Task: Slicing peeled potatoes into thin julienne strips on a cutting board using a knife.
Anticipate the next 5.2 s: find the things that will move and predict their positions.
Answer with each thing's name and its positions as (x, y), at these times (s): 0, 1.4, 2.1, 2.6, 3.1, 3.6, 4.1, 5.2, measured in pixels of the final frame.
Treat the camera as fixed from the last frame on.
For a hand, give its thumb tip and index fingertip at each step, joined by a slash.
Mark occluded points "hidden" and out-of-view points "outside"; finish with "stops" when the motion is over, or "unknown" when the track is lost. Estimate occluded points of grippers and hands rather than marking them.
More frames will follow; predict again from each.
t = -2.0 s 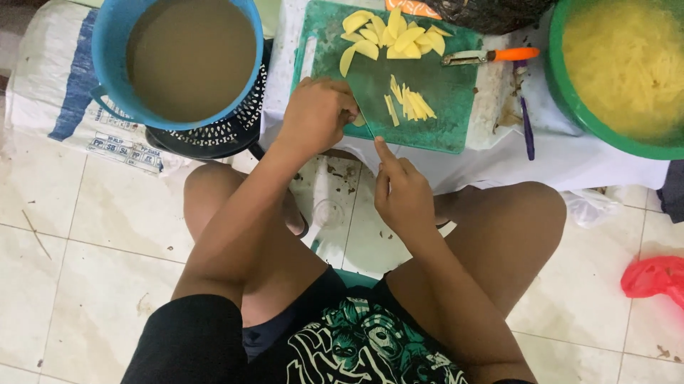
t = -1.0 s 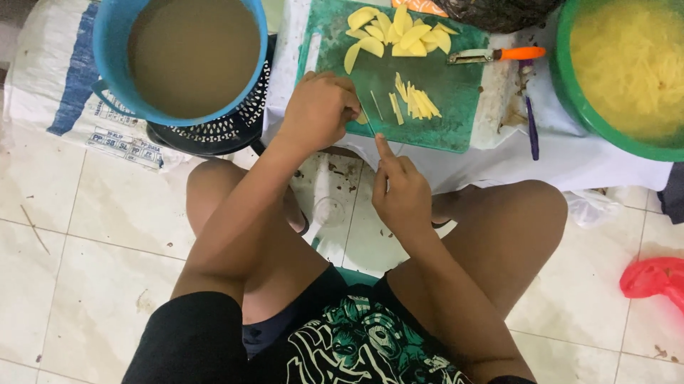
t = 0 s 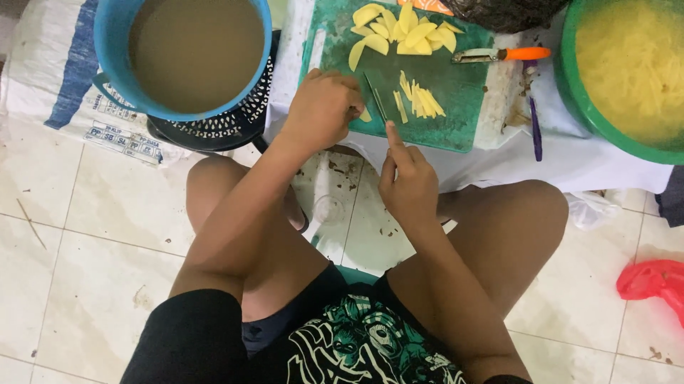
black-handled kitchen knife: (385, 117) (381, 120) (374, 128) (384, 113) (372, 127) (370, 123) (388, 116) (370, 117)
right hand: (393, 158)/(391, 125) (390, 158)/(388, 125) (382, 163)/(380, 130) (389, 149)/(388, 114) (381, 163)/(379, 130) (379, 160)/(377, 127) (396, 146)/(393, 114) (376, 145)/(372, 114)

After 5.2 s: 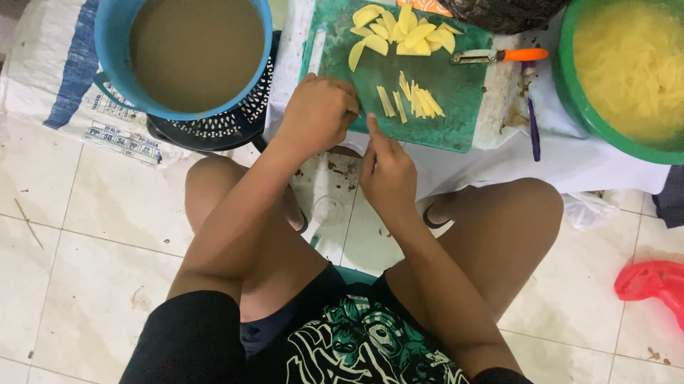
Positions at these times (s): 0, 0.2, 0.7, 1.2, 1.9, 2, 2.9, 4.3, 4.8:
black-handled kitchen knife: (370, 117) (386, 110) (367, 132) (366, 128) (358, 126) (361, 126) (416, 116) (429, 103) (408, 114)
narrow half-moon potato slice: (356, 55) (356, 55) (356, 55) (356, 55) (356, 55) (356, 55) (356, 55) (362, 49) (366, 90)
left hand: (345, 109)/(347, 117) (347, 113)/(350, 118) (346, 110)/(346, 117) (348, 109)/(346, 114) (325, 83)/(329, 81) (324, 81)/(328, 77) (407, 115)/(408, 110) (353, 58)/(358, 33) (353, 105)/(356, 104)
right hand: (376, 145)/(372, 113) (389, 141)/(389, 109) (376, 165)/(374, 133) (376, 160)/(372, 127) (370, 165)/(368, 133) (373, 163)/(371, 131) (428, 149)/(412, 126) (426, 151)/(435, 120) (412, 153)/(418, 121)

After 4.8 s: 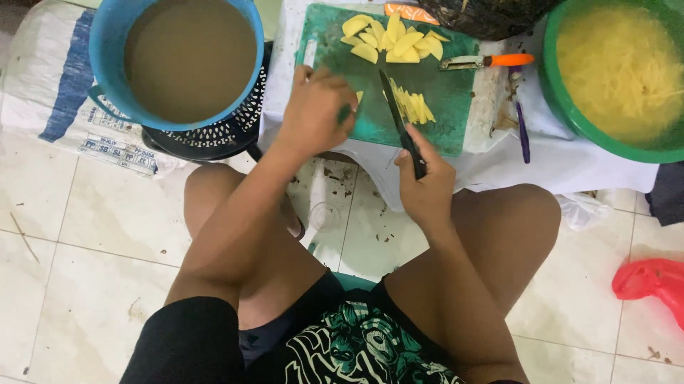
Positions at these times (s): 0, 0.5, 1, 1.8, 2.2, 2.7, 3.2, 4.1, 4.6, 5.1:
black-handled kitchen knife: (399, 121) (373, 128) (372, 125) (366, 127) (366, 128) (365, 118) (366, 124) (374, 118) (365, 126) (363, 125)
right hand: (404, 158)/(409, 127) (376, 169)/(381, 135) (376, 163)/(378, 128) (370, 168)/(371, 129) (370, 169)/(371, 131) (368, 159)/(367, 120) (369, 166)/(371, 128) (374, 157)/(376, 119) (368, 168)/(370, 130) (364, 164)/(367, 126)

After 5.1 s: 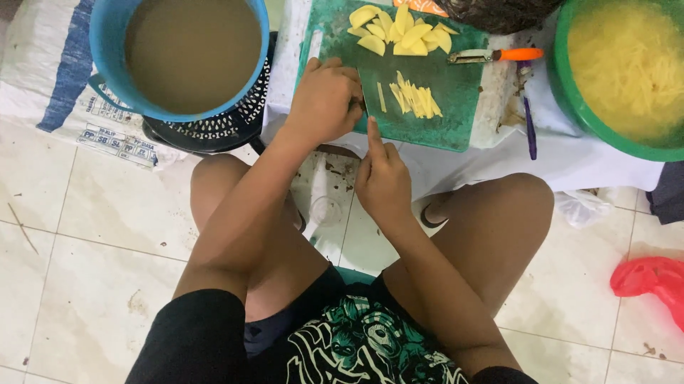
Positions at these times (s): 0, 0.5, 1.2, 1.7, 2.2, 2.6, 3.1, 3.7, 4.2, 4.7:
black-handled kitchen knife: (370, 118) (379, 109) (369, 119) (381, 112) (380, 118) (408, 114) (444, 110) (443, 109) (426, 108) (428, 109)
narrow half-moon potato slice: (362, 103) (362, 104) (361, 102) (360, 104) (381, 99) hidden hidden hidden hidden hidden
left hand: (351, 106)/(353, 104) (353, 107)/(349, 110) (347, 106)/(353, 106) (349, 106)/(349, 106) (334, 85)/(338, 79) (341, 81)/(344, 68) (368, 54)/(376, 39) (366, 58)/(374, 38) (365, 59)/(379, 42) (360, 62)/(379, 40)
right hand: (370, 158)/(374, 120) (378, 153)/(384, 114) (370, 161)/(374, 121) (382, 153)/(386, 117) (387, 159)/(386, 122) (414, 154)/(417, 116) (438, 156)/(454, 119) (438, 153)/(451, 118) (426, 154)/(436, 117) (427, 155)/(438, 117)

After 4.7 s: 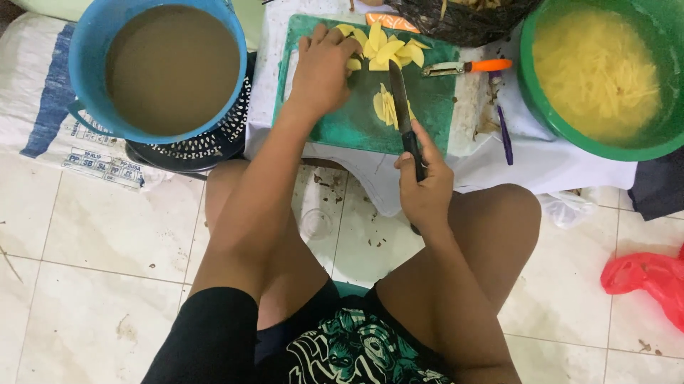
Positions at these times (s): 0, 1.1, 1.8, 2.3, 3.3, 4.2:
black-handled kitchen knife: (404, 115) (371, 128) (357, 129) (358, 129) (356, 130) (352, 116)
half-moon potato slice: (353, 64) (350, 103) (345, 110) stops
left hand: (339, 73)/(355, 52) (340, 112)/(344, 107) (334, 109)/(336, 111) stops
right hand: (406, 159)/(413, 123) (384, 156)/(376, 125) (368, 169)/(362, 133) (368, 168)/(362, 132) (366, 167)/(362, 133) (360, 153)/(356, 117)

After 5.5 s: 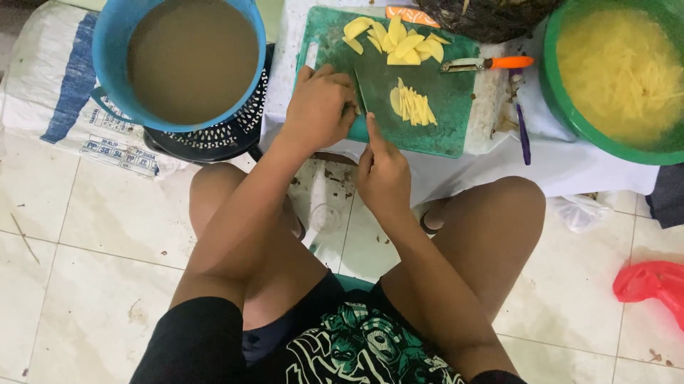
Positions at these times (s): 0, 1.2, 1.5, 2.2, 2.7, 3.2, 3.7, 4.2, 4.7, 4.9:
black-handled kitchen knife: (368, 114) (362, 111) (367, 119) (364, 126) (366, 117) (361, 125) (361, 119) (356, 127) (402, 123) (415, 121)
left hand: (347, 110)/(349, 111) (345, 109)/(347, 112) (344, 110)/(346, 114) (344, 110)/(348, 111) (342, 107)/(341, 108) (335, 104)/(334, 106) (339, 109)/(346, 104) (320, 95)/(331, 96) (339, 101)/(352, 88) (378, 126)/(395, 111)
right hand: (370, 153)/(371, 115) (366, 148)/(368, 113) (370, 160)/(372, 123) (366, 166)/(369, 128) (370, 158)/(373, 120) (366, 166)/(366, 129) (368, 154)/(368, 119) (366, 164)/(363, 131) (408, 160)/(403, 129) (422, 163)/(416, 133)

